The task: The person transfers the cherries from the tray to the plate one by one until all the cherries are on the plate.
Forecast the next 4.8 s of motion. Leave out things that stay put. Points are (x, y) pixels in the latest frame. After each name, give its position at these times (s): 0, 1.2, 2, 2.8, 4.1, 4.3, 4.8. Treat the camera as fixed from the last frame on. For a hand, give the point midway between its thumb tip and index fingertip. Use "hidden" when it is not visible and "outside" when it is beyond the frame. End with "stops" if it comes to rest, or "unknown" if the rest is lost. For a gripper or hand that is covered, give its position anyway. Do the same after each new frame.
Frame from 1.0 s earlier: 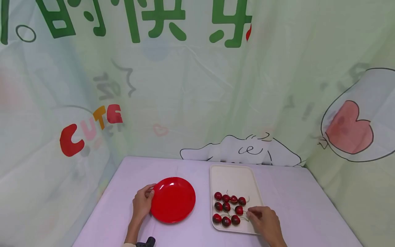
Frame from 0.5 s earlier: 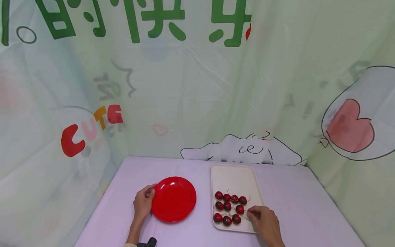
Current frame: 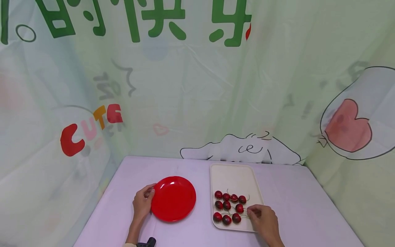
pair of red cherries joined at the stems: (238, 213) (239, 213) (241, 210) (239, 209) (234, 205) (233, 204) (230, 202)
right hand: (256, 210) (259, 208) (261, 207) (260, 207) (254, 202) (252, 201) (249, 199)

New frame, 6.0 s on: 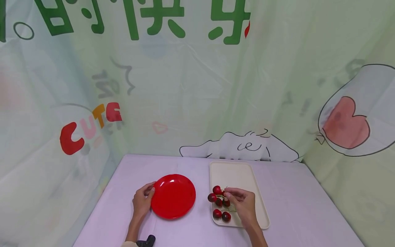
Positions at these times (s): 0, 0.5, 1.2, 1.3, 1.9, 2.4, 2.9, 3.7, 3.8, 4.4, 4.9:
pair of red cherries joined at the stems: (215, 194) (207, 192) (194, 187) (191, 187) (182, 190) (175, 189) (168, 189) (162, 191) (162, 192) (161, 196) (161, 195)
right hand: (235, 191) (226, 188) (214, 184) (211, 184) (202, 185) (196, 184) (188, 183) (182, 184) (181, 185) (179, 188) (180, 189)

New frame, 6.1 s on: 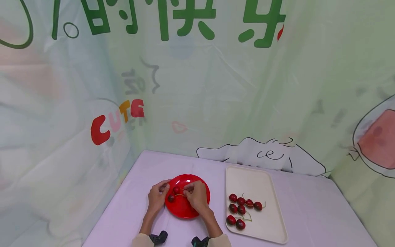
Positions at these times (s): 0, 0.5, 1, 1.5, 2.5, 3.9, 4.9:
right hand: (192, 189) (194, 187) (195, 187) (198, 184) (215, 184) (246, 188) (262, 198)

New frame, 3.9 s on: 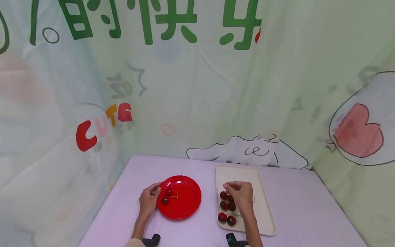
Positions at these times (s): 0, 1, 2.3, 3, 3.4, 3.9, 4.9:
right hand: (235, 184) (250, 193) (250, 210) (249, 211) (251, 211) (251, 209) (253, 208)

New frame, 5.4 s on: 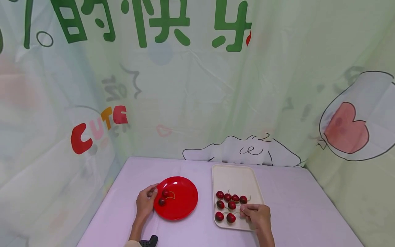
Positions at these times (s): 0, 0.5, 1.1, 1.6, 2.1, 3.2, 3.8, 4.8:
pair of red cherries joined at the stems: (232, 211) (231, 210) (231, 210) (231, 210) (231, 209) (228, 207) (225, 205) (218, 202)
right hand: (250, 207) (250, 206) (250, 206) (250, 206) (250, 206) (246, 204) (244, 202) (238, 199)

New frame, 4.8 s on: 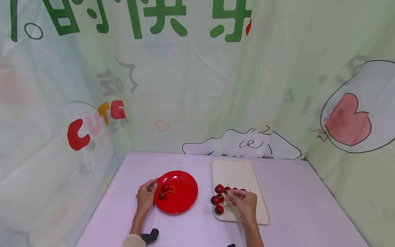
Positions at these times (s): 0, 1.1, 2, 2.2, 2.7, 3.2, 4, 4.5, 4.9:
pair of red cherries joined at the stems: (218, 195) (213, 191) (203, 190) (199, 191) (194, 191) (188, 193) (182, 194) (179, 195) (178, 194)
right hand: (237, 192) (233, 188) (223, 186) (219, 186) (214, 187) (208, 186) (201, 187) (198, 186) (196, 186)

